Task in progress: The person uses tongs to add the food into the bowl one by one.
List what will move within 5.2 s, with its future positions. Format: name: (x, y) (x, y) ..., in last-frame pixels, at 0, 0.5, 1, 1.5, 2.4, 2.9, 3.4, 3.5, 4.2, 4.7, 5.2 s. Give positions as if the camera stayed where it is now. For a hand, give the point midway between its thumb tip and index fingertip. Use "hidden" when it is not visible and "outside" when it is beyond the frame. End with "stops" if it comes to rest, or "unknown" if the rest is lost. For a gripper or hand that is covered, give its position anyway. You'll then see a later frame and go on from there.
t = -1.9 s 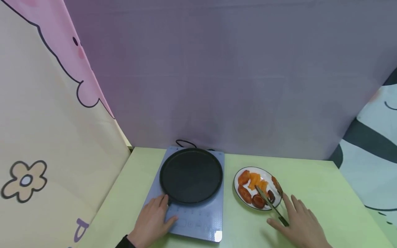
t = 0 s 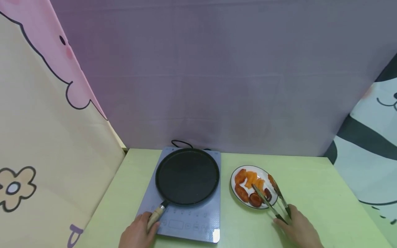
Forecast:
metal tongs with black handles: (280, 208) (280, 208) (280, 208) (280, 209) (284, 203) (282, 202) (275, 201) (273, 199) (261, 197) (257, 194) (252, 192)
right hand: (282, 213) (282, 213) (282, 212) (284, 210) (283, 204) (282, 205) (277, 204) (275, 202) (263, 201) (260, 196) (258, 200)

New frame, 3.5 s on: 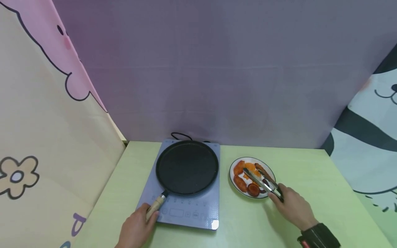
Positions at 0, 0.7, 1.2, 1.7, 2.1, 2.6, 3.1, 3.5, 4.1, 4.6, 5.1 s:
metal tongs with black handles: (270, 186) (259, 184) (256, 181) (252, 180) (252, 178) (252, 178) (253, 178) (256, 178) (255, 174) stops
right hand: (272, 192) (261, 191) (258, 186) (256, 190) (257, 188) (259, 187) (261, 184) (262, 181) (258, 181) (260, 175) (261, 178)

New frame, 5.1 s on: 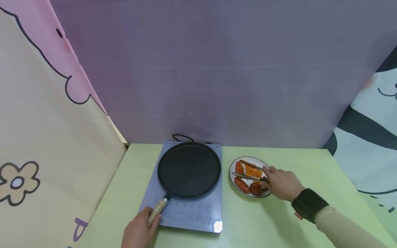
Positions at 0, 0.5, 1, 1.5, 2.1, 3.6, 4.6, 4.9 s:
metal tongs with black handles: (260, 176) (251, 175) (249, 178) (246, 180) (248, 181) (255, 179) (245, 170) (235, 168)
reddish-brown chicken wing: (239, 168) (239, 168) (239, 168) (239, 168) (237, 167) (241, 159) (230, 149) (219, 148)
right hand: (264, 180) (255, 184) (250, 188) (244, 186) (248, 186) (254, 182) (244, 172) (234, 171)

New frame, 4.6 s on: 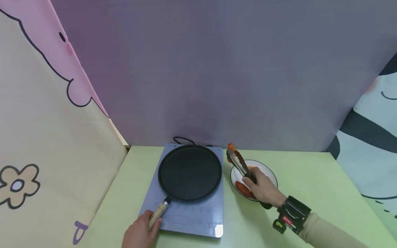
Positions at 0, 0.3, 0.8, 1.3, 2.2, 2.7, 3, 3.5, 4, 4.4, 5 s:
metal tongs with black handles: (247, 174) (237, 171) (220, 170) (209, 167) (200, 167) (203, 167) (205, 166) (200, 165) (202, 166) stops
reddish-brown chicken wing: (231, 152) (220, 150) (204, 152) (194, 150) (188, 155) (189, 157) (190, 156) (186, 155) stops
right hand: (246, 175) (236, 174) (221, 173) (210, 169) (202, 169) (206, 167) (209, 168) (204, 168) (206, 171) stops

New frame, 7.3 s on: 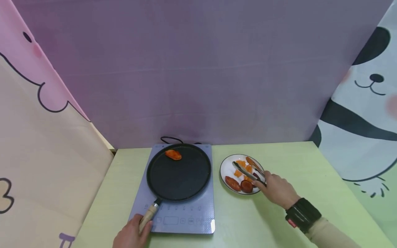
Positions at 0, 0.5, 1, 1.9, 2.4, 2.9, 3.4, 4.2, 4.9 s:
metal tongs with black handles: (258, 176) (256, 176) (250, 174) (248, 175) (250, 178) (250, 180) (250, 178) (251, 176) (232, 168)
orange food slice: (240, 167) (240, 167) (237, 166) (234, 166) (234, 167) (233, 169) (229, 164) (229, 160) (210, 153)
right hand: (259, 179) (258, 180) (250, 176) (249, 179) (250, 182) (251, 186) (250, 181) (250, 175) (232, 169)

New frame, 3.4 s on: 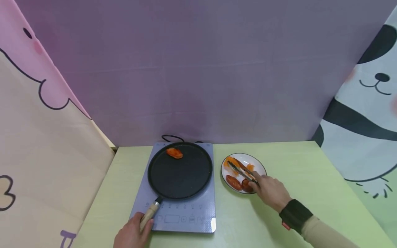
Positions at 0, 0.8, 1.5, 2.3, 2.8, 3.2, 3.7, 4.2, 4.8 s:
metal tongs with black handles: (252, 177) (253, 175) (233, 167) (215, 166) (212, 166) (212, 166) (215, 166) (215, 166) (220, 168)
orange food slice: (231, 163) (231, 159) (212, 152) (196, 154) stops
right hand: (251, 180) (251, 175) (233, 168) (216, 167) (214, 168) (214, 168) (216, 169) (217, 170) (220, 169)

